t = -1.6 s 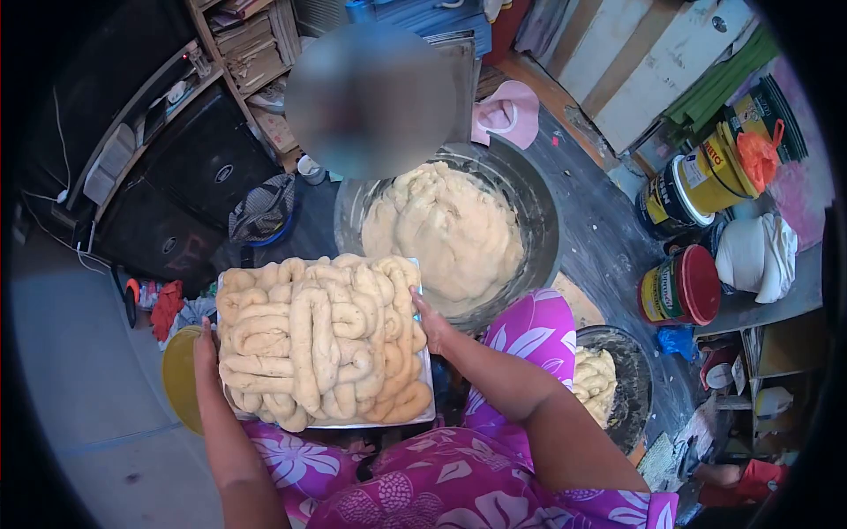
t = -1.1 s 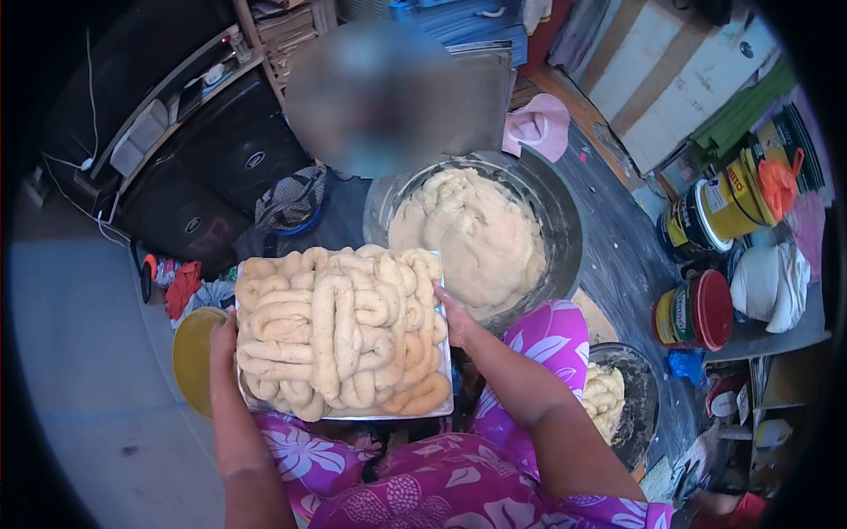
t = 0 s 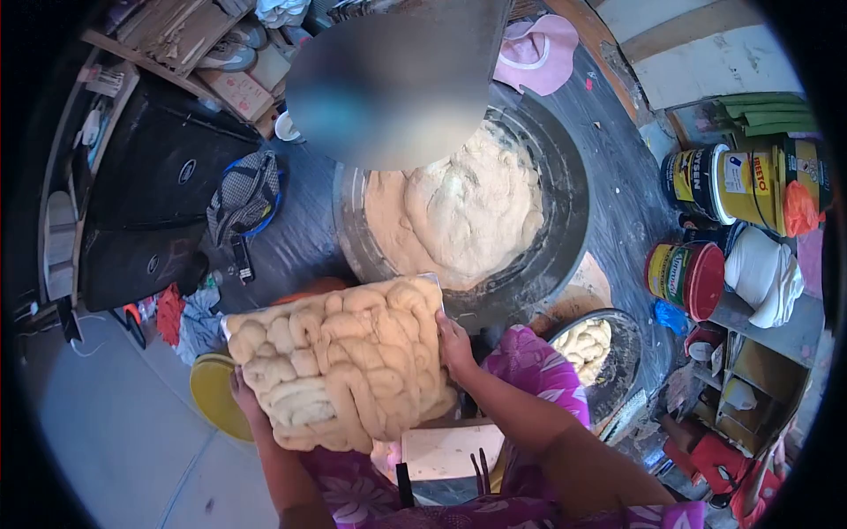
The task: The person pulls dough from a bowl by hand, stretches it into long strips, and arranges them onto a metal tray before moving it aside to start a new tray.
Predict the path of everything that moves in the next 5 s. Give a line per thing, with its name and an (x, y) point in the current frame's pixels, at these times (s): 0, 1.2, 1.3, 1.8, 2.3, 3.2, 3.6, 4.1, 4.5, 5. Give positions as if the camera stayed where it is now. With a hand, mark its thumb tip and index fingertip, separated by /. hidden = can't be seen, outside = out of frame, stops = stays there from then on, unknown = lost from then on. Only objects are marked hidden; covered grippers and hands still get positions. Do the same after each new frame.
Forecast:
metal tray piled with dough strips: (341, 364) (380, 381) (399, 395) (681, 477) (735, 495) (749, 489) hidden hidden (814, 324) (754, 315)
left hand: (246, 369)/(242, 364) (231, 377)/(242, 367) (232, 384)/(242, 374) outside unknown
right hand: (440, 314)/(428, 322) (511, 354)/(494, 360) (547, 373)/(525, 374) (727, 440)/(702, 438) (729, 508)/(710, 509) (745, 485)/(731, 480) (777, 440)/(762, 435) (809, 387)/(795, 383) (796, 374)/(786, 371) (750, 368)/(739, 368)

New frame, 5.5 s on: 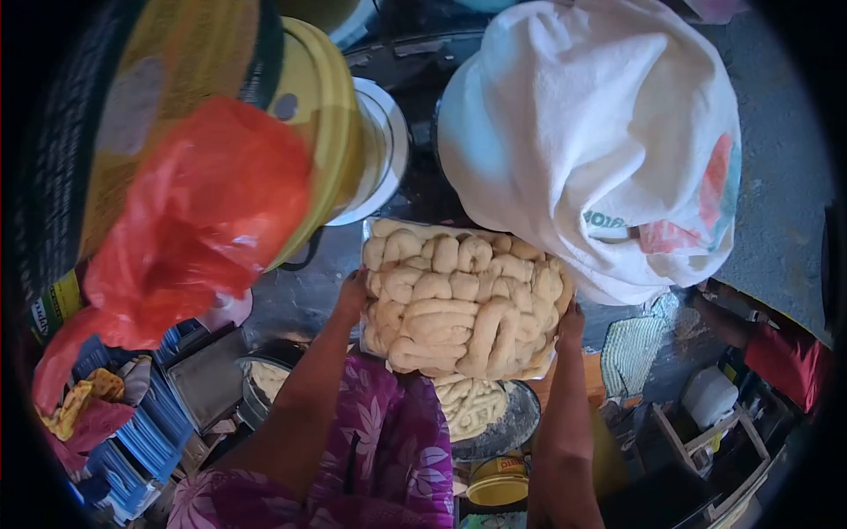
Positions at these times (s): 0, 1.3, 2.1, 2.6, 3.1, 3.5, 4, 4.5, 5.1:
metal tray piled with dough strips: (463, 299) (459, 299) (472, 308) (473, 306) (470, 303) (479, 288) stops
left hand: (369, 272)/(369, 269) (358, 235)/(392, 240) (364, 273)/(399, 273) (364, 267)/(391, 265) (369, 250)/(389, 249) (370, 269)/(353, 257) (493, 393)/(523, 357) (455, 491)/(484, 490) (335, 524)/(346, 524)
right hand: (573, 300)/(566, 302) (535, 351)/(524, 333) (564, 354)/(557, 332) (568, 363)/(562, 342) (552, 368)/(546, 347) (514, 390)/(503, 374) (440, 432)/(474, 422) (345, 491)/(347, 488) (274, 459)/(268, 451)

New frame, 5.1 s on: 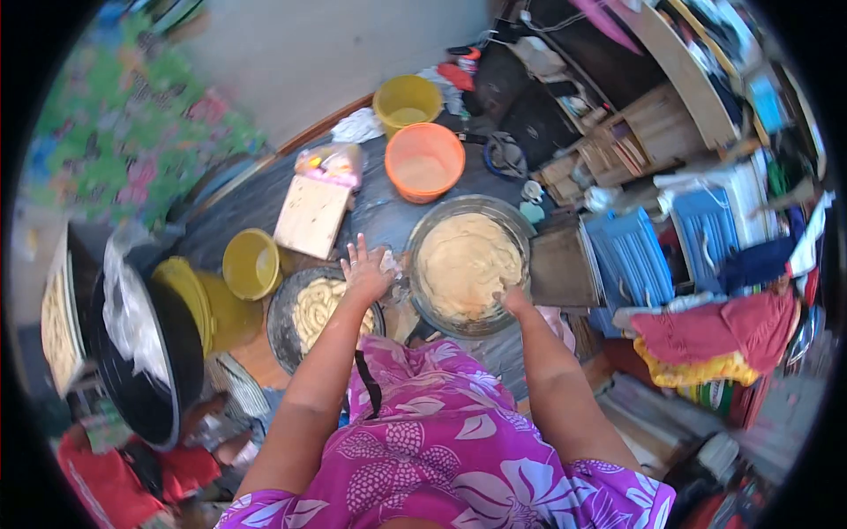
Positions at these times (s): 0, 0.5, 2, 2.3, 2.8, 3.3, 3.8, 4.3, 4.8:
orange plastic bucket: (425, 161) (425, 161) (425, 161) (425, 161) (425, 161) (443, 165) stops
left hand: (397, 269)/(382, 245) (433, 249)/(437, 231) (435, 220)/(452, 216) (429, 224)/(446, 222) (415, 210)/(439, 205) (430, 201)/(435, 196) (432, 197)/(453, 198) (442, 188)/(460, 189) (449, 183)/(464, 183)
right hand: (494, 292)/(504, 275) (515, 320)/(520, 319) (432, 243)/(448, 243) (436, 243)/(455, 247) (419, 224)/(436, 220) (418, 221)/(435, 214) (457, 224)/(470, 216) (564, 231)/(578, 234) (563, 240)/(578, 234)

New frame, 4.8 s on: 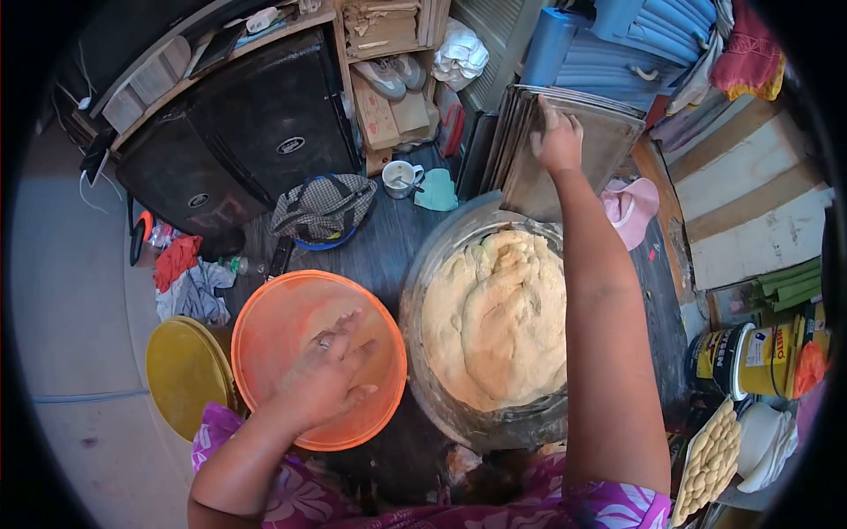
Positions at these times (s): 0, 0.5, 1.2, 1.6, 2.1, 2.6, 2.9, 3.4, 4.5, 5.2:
empty metal baking tray: (572, 161) (571, 158) (573, 158) (583, 183) (707, 266) (386, 319) (339, 336) (324, 331) (319, 322) (319, 322)
orange plastic bucket: (319, 360) (319, 360) (319, 360) (319, 360) (319, 360) (290, 358) hidden hidden hidden (375, 294)
left hand: (368, 391)/(375, 345) (380, 382)/(388, 340) (385, 379)/(392, 340) (387, 388)/(395, 349) (327, 376)/(311, 332) (239, 414)/(271, 398) (250, 367)/(278, 357) (260, 354)/(227, 335) (477, 412)/(466, 402) (476, 422)/(467, 415)
right hand: (539, 135)/(541, 98) (554, 122)/(547, 94) (555, 120)/(547, 94) (584, 142)/(586, 124) unknown

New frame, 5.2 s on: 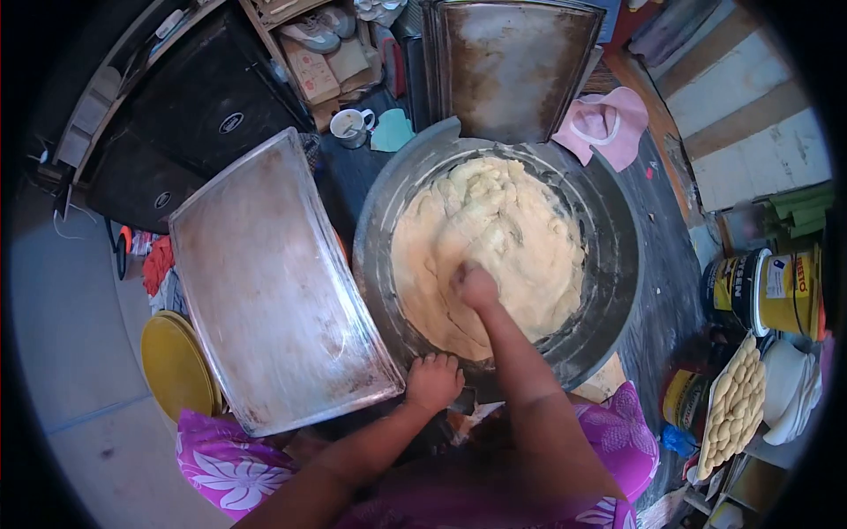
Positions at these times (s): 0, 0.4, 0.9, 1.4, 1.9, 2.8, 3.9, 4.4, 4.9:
large mass of dough: (487, 255) (479, 250) (477, 253) (487, 253) (483, 253) (492, 264) (488, 266) (488, 271) (490, 276)
right hand: (458, 286)/(462, 269) (463, 229)/(453, 213) (486, 245)/(483, 234) (505, 226)/(513, 222) (549, 197)/(539, 195) (462, 267)/(493, 255) (519, 308)/(543, 298) (480, 358)/(474, 329) (481, 319)/(466, 298)

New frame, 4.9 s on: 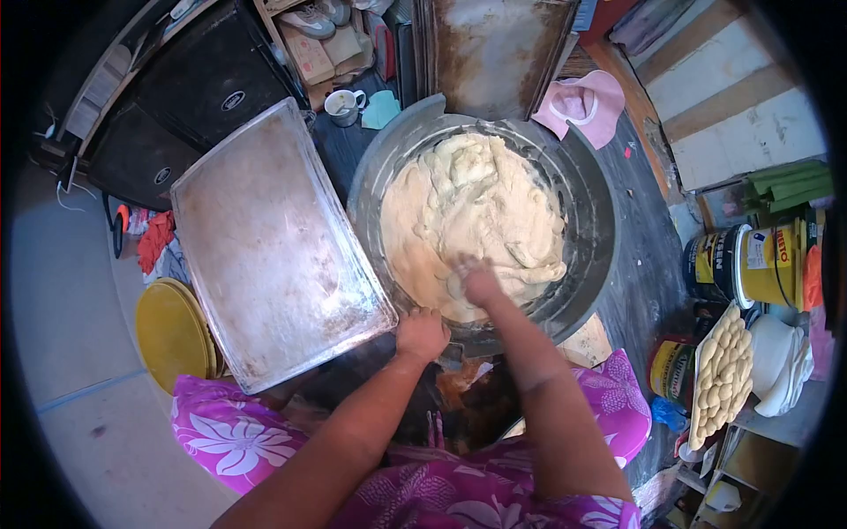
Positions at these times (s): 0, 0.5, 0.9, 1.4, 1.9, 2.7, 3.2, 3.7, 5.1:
large mass of dough: (472, 225) (472, 228) (474, 227) (474, 222) (474, 223) (471, 224) (471, 223) (470, 225) (482, 309)
left hand: (442, 326)/(433, 321) (442, 326)/(432, 319) (444, 325)/(432, 317) (444, 329)/(431, 320) (444, 327)/(432, 320) (445, 326)/(435, 320) (443, 328)/(432, 320) (444, 327)/(434, 321) (649, 290)/(625, 266)
right hand: (466, 280)/(452, 261) (510, 322)/(501, 310) (479, 280)/(465, 270) (405, 291)/(405, 258) (420, 283)/(429, 261) (442, 288)/(444, 274) (428, 259)/(426, 235) (509, 280)/(512, 270) (469, 349)/(466, 307)

